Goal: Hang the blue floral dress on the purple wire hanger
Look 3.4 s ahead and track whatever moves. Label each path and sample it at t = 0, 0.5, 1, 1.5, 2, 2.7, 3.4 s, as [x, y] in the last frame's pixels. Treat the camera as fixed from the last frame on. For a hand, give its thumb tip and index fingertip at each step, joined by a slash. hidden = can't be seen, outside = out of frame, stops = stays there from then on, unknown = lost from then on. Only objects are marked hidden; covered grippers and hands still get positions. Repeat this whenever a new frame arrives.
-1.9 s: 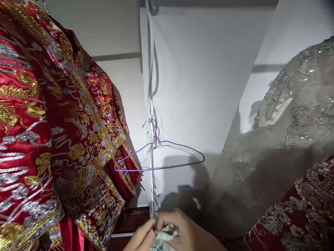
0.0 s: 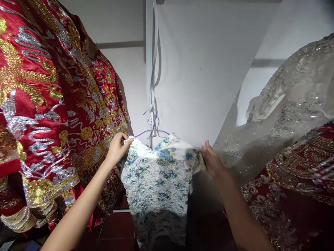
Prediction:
blue floral dress: [158, 187] [156, 197] [142, 199] [157, 189] [158, 183] [152, 182] [150, 186]
purple wire hanger: [156, 134] [152, 154] [138, 163] [140, 141] [150, 143] [147, 139] [147, 139]
left hand: [132, 139]/[129, 139] [154, 146]/[163, 149] [134, 149]/[135, 150] [146, 172]/[144, 157] [153, 182]/[154, 182] [157, 170]/[147, 168] [150, 140]/[140, 137]
right hand: [198, 142]/[185, 150] [183, 207]/[173, 197] [173, 164]/[170, 168] [176, 138]/[175, 141] [192, 145]/[189, 148] [157, 184]/[155, 185] [158, 169]/[155, 169]

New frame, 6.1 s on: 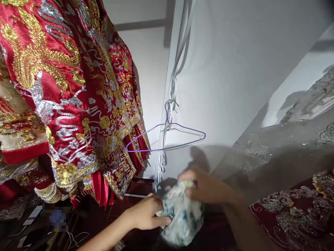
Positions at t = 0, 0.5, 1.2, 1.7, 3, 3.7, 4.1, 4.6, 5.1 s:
blue floral dress: [181, 215] [159, 181] [158, 180] [167, 182] [168, 163] [144, 211] [152, 189] [157, 176] [152, 170]
purple wire hanger: [166, 135] [166, 135] [176, 138] [172, 133] [165, 122] [167, 162] [165, 147] [166, 134] [168, 135]
left hand: [172, 223]/[165, 218] [134, 164]/[135, 163] [141, 146]/[139, 152] [145, 134]/[149, 133] [149, 128]/[147, 130] [188, 148]/[190, 162] unknown
right hand: [186, 192]/[189, 196] [185, 153]/[183, 154] [189, 161]/[191, 161] [211, 150]/[217, 137] [248, 141]/[217, 135] [176, 174]/[186, 158] [190, 167]/[194, 146] [186, 155]/[191, 135] [162, 175]/[161, 183]

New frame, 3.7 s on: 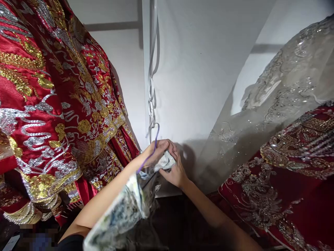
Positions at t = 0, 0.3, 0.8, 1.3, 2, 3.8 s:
blue floral dress: [133, 206] [140, 184] [145, 172] [140, 167] [160, 160] [172, 204]
purple wire hanger: [150, 157] [150, 144] [150, 132] stops
right hand: [163, 167]/[168, 150] [173, 158]/[173, 139] [168, 148]/[170, 129] [150, 171]/[150, 178] [164, 146]/[164, 154] [163, 187]/[158, 179]

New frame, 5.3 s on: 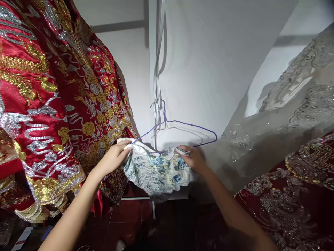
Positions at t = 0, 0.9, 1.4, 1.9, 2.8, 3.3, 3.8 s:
blue floral dress: [156, 173] [164, 177] [165, 175] [164, 207] [158, 171] [169, 176] [155, 163]
purple wire hanger: [168, 133] [160, 129] [161, 127] [147, 154] [148, 123] [157, 136] [157, 136]
left hand: [132, 149]/[134, 152] [137, 129]/[142, 133] [133, 131]/[133, 137] [151, 148]/[157, 150] [139, 157]/[141, 149] [160, 181]/[160, 186] [165, 173]/[153, 172]

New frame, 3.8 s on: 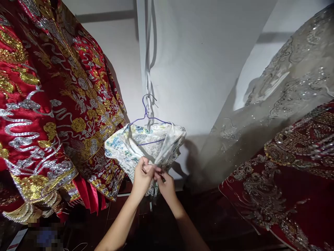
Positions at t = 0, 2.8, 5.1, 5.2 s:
blue floral dress: [149, 157] [159, 206] [154, 166] [156, 162]
purple wire hanger: [148, 128] [148, 128] [148, 121] [149, 118]
left hand: [157, 165]/[147, 165] [155, 195]/[157, 184] [125, 123]/[127, 122] [127, 119]/[129, 116]
right hand: [156, 178]/[151, 181] [156, 195]/[154, 190] unknown

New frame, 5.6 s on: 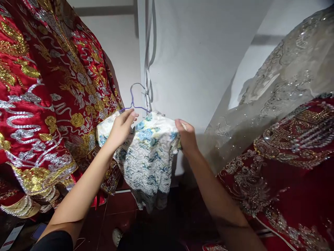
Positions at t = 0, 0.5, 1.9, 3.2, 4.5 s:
blue floral dress: [148, 157] [125, 197] [150, 156] stops
purple wire hanger: [134, 110] [133, 155] [149, 127] [149, 124] [149, 124]
left hand: [135, 113]/[139, 113] [143, 154]/[145, 162] [140, 144]/[138, 149] [151, 171]/[149, 169] [147, 128]/[147, 128]
right hand: [176, 121]/[172, 126] [167, 145]/[165, 134] [184, 131]/[180, 134] [151, 171]/[151, 174] [154, 139]/[156, 143]

